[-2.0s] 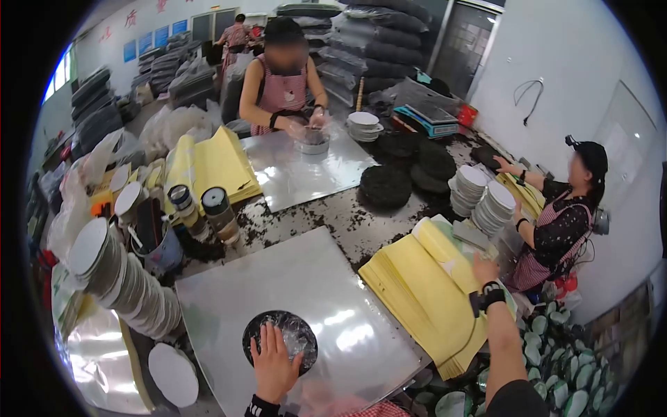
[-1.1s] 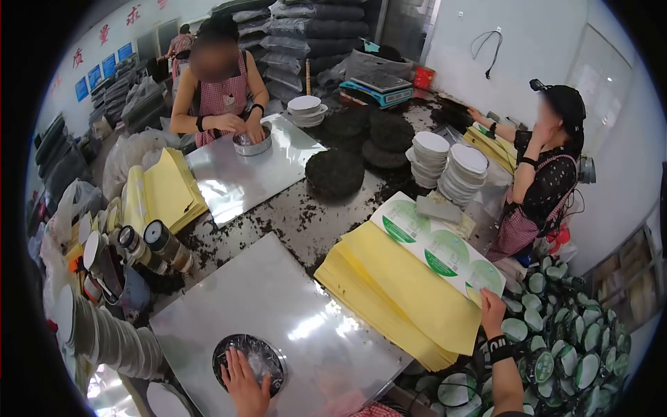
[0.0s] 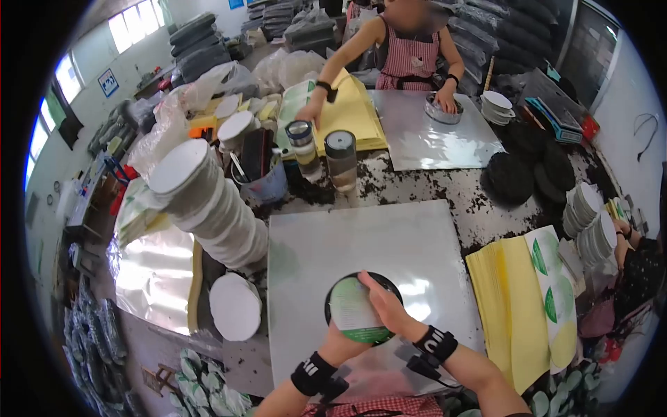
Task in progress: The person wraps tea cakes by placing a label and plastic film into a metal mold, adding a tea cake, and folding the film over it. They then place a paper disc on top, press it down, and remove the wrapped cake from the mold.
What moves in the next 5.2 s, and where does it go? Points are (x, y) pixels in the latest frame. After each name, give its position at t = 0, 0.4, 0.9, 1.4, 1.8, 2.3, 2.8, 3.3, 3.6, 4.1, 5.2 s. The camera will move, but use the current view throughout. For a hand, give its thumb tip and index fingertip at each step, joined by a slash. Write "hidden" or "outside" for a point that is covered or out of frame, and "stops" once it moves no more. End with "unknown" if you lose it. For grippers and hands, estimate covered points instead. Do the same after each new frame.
round metal ring mold: (364, 308) (364, 308) (363, 320) (384, 333) (376, 360) (368, 306) stops
dark round tea cake: (364, 308) (364, 308) (370, 334) outside hidden hidden hidden hidden hidden hidden hidden
dark round tea cake: (510, 175) (510, 175) (510, 175) (510, 175) (510, 175) (510, 175) (510, 175) (493, 203) (491, 206) (482, 203) (366, 305)
round green and white label: (360, 309) (366, 304) (367, 328) outside hidden hidden hidden hidden hidden hidden hidden
white paper disc: (236, 306) (236, 306) (236, 306) (236, 306) (236, 306) (236, 306) (233, 302) (233, 302) (355, 301) (363, 307) hidden
left hand: (382, 331)/(377, 301) (356, 313)/(347, 289) (356, 352)/(352, 334) (255, 397)/(254, 394) (299, 392)/(296, 386) (301, 384)/(301, 377) (250, 329)/(244, 316) (250, 328)/(243, 315) (347, 338)/(355, 329) (359, 335)/(362, 319) (358, 332)/(355, 292)
right hand: (364, 303)/(365, 277) (347, 325)/(340, 300) (400, 312)/(394, 302) (416, 322)/(417, 309) (398, 393)/(403, 378) (386, 354)/(390, 329) (510, 257)/(516, 246) (481, 226)/(484, 210) (510, 214)/(511, 208) (505, 252)/(510, 249) (373, 310)/(368, 279)

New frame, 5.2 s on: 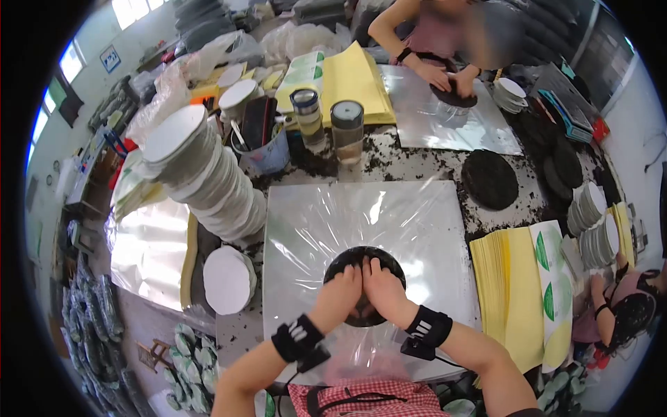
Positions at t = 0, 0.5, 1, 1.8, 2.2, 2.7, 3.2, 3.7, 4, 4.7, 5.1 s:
round green and white label: (558, 297) (558, 297) (558, 297) (558, 297) (558, 297) (558, 297) (558, 297) (558, 297) (558, 297) (559, 295) (586, 318)
left hand: (355, 313)/(354, 271) (338, 371)/(339, 366) (357, 335)/(344, 310) (370, 329)/(355, 312) (366, 312)/(356, 302) (364, 313)/(355, 295) (374, 307)/(359, 270) (358, 307)/(357, 285) (374, 318)/(366, 280) (378, 320)/(370, 283) (381, 319)/(372, 283)
right hand: (372, 290)/(368, 258) (368, 312)/(372, 261) (396, 361)/(397, 338) (463, 319)/(467, 304) (431, 314)/(430, 308) (382, 290)/(410, 252) (395, 269)/(405, 251) (364, 309)/(365, 300) (374, 314)/(372, 306) (545, 314)/(548, 307) (589, 325)/(589, 319)

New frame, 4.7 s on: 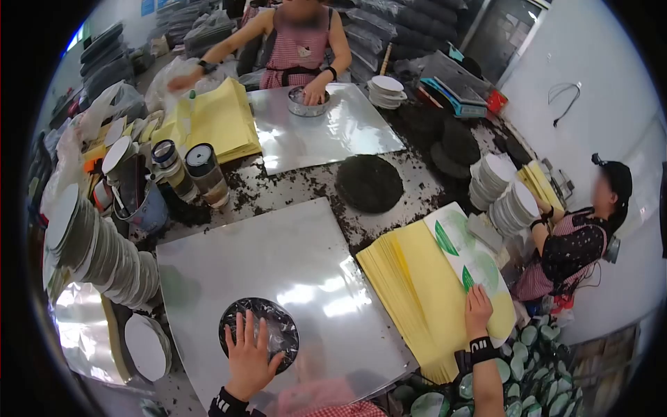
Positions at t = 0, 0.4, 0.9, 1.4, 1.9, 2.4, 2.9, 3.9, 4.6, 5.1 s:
round metal ring mold: (258, 337) (258, 337) (258, 337) (258, 337) (251, 352) (288, 385) (285, 374) outside (259, 315) (259, 315)
dark round tea cake: (258, 337) (258, 337) (258, 337) (258, 337) (263, 363) outside hidden hidden hidden hidden
dark round tea cake: (370, 182) (370, 182) (370, 182) (370, 182) (370, 182) (370, 182) (370, 182) (370, 182) (370, 182) (375, 199)
round green and white label: (480, 274) (523, 284) (248, 344) (249, 334) (254, 358) outside hidden hidden hidden hidden
clear plastic film sheet: (261, 334) (261, 334) (261, 334) (261, 334) (267, 359) outside hidden hidden hidden hidden
clear plastic film sheet: hidden hidden hidden hidden (269, 305) (269, 305) (269, 305) (264, 323) (259, 316) (259, 316)
white paper disc: (147, 347) (147, 347) (147, 347) (147, 347) (147, 347) (147, 347) (147, 347) (147, 347) (144, 344) (158, 339)
left hand: (282, 356)/(261, 324) (283, 356)/(262, 323) (282, 362)/(269, 328) (251, 350)/(230, 325) (265, 376)/(253, 355) outside outside (213, 401)/(211, 397) (166, 364)/(150, 353) (173, 365)/(169, 357)
right hand: (471, 298)/(472, 290) (530, 289)/(528, 282) (273, 370)/(264, 333) (249, 359)/(231, 329) (284, 340)/(274, 330) (300, 348)/(291, 343) (312, 356)/(306, 345) outside/(272, 400) (352, 296)/(351, 282) (379, 220)/(381, 210)

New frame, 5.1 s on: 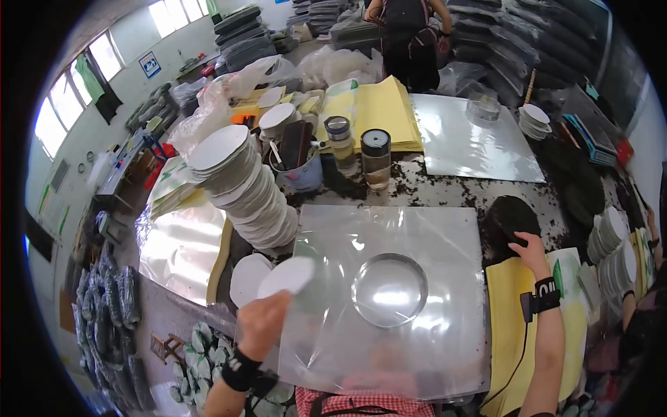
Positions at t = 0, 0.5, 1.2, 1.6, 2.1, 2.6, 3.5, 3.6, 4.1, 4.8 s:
dark round tea cake: (514, 222) (389, 286) (390, 289) (390, 289) (383, 292) stops
left hand: (289, 305)/(291, 297) (378, 315)/(378, 296) (386, 311)/(383, 281) (341, 392)/(348, 381) (387, 338)/(384, 305) (387, 310)/(379, 297) (397, 305)/(392, 281) (394, 302)/(388, 283) (384, 306)/(385, 274) (393, 308)/(386, 276)
right hand: (513, 242)/(517, 234) (429, 283)/(434, 268) (396, 295)/(396, 272) (392, 315)/(396, 270) (441, 295)/(453, 280) (475, 295)/(477, 283) (394, 297)/(398, 275) (418, 272)/(424, 250) (386, 301)/(383, 291) (553, 292)/(557, 284)

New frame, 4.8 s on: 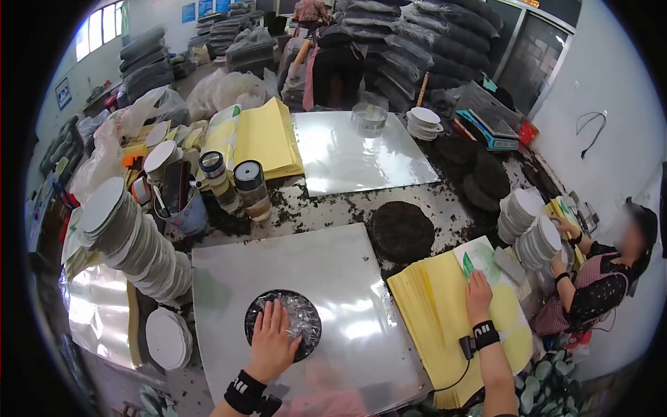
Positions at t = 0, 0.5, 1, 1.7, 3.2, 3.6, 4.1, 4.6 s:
round metal ring mold: (283, 326) (283, 326) (283, 326) (270, 335) (286, 325) stops
dark round tea cake: (283, 326) (283, 326) (283, 326) (280, 344) hidden hidden hidden hidden
round green and white label: (479, 263) (352, 320) (271, 329) (271, 334) hidden hidden hidden hidden
clear plastic film sheet: (286, 324) (286, 324) (286, 324) (282, 343) hidden hidden hidden hidden
clear plastic film sheet: hidden hidden hidden (274, 333) (289, 327) stops
white paper disc: (168, 338) (168, 338) (168, 338) (168, 338) (168, 338) (167, 336) (182, 339) (282, 325)
left hand: (299, 340)/(283, 311) (299, 342)/(288, 313) (297, 345)/(291, 317) (301, 356)/(288, 333) (246, 407)/(243, 398) (189, 358)/(174, 344) (191, 362)/(190, 352) (286, 351)/(293, 336)
right hand: (469, 283)/(471, 275) (343, 346)/(344, 339) (288, 311)/(284, 289) (293, 324)/(286, 312) (311, 372)/(317, 356) (381, 385)/(377, 381) (391, 257)/(397, 239) (391, 251)/(396, 246)

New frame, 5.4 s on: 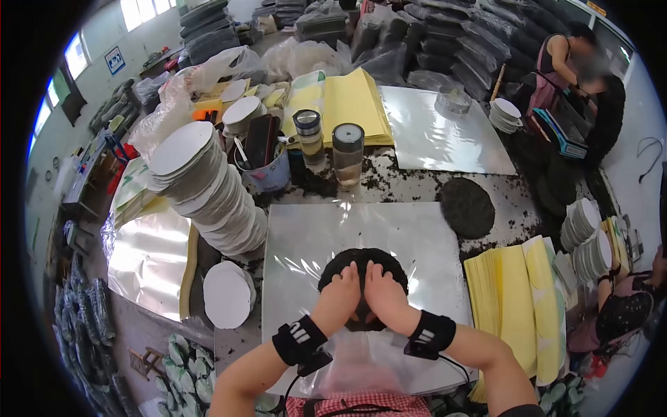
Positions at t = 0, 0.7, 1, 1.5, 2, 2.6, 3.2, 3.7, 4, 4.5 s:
clear plastic film sheet: (363, 294) (363, 295) (363, 295) (363, 295) (363, 287) (364, 279) (369, 286) (365, 293) stops
yellow-backed sheet of green labels: (546, 308) (546, 308) (546, 308) (546, 308) (546, 308) (546, 308) (546, 308) (546, 308) (543, 294) (549, 306)
left hand: (350, 307)/(351, 265) (341, 374)/(337, 360) (335, 385)/(340, 378) (336, 402)/(344, 391) (367, 333)/(359, 318) (343, 300)/(329, 275) (364, 301)/(353, 283) (379, 316)/(371, 283) stops
right hand: (372, 298)/(372, 266) (370, 310)/(370, 280) (370, 312)/(372, 283) (371, 310)/(373, 283) (444, 312)/(450, 302) (360, 302)/(357, 286) (387, 262)/(383, 250) (388, 301)/(387, 293) (551, 285)/(561, 291) (535, 358)/(545, 345)

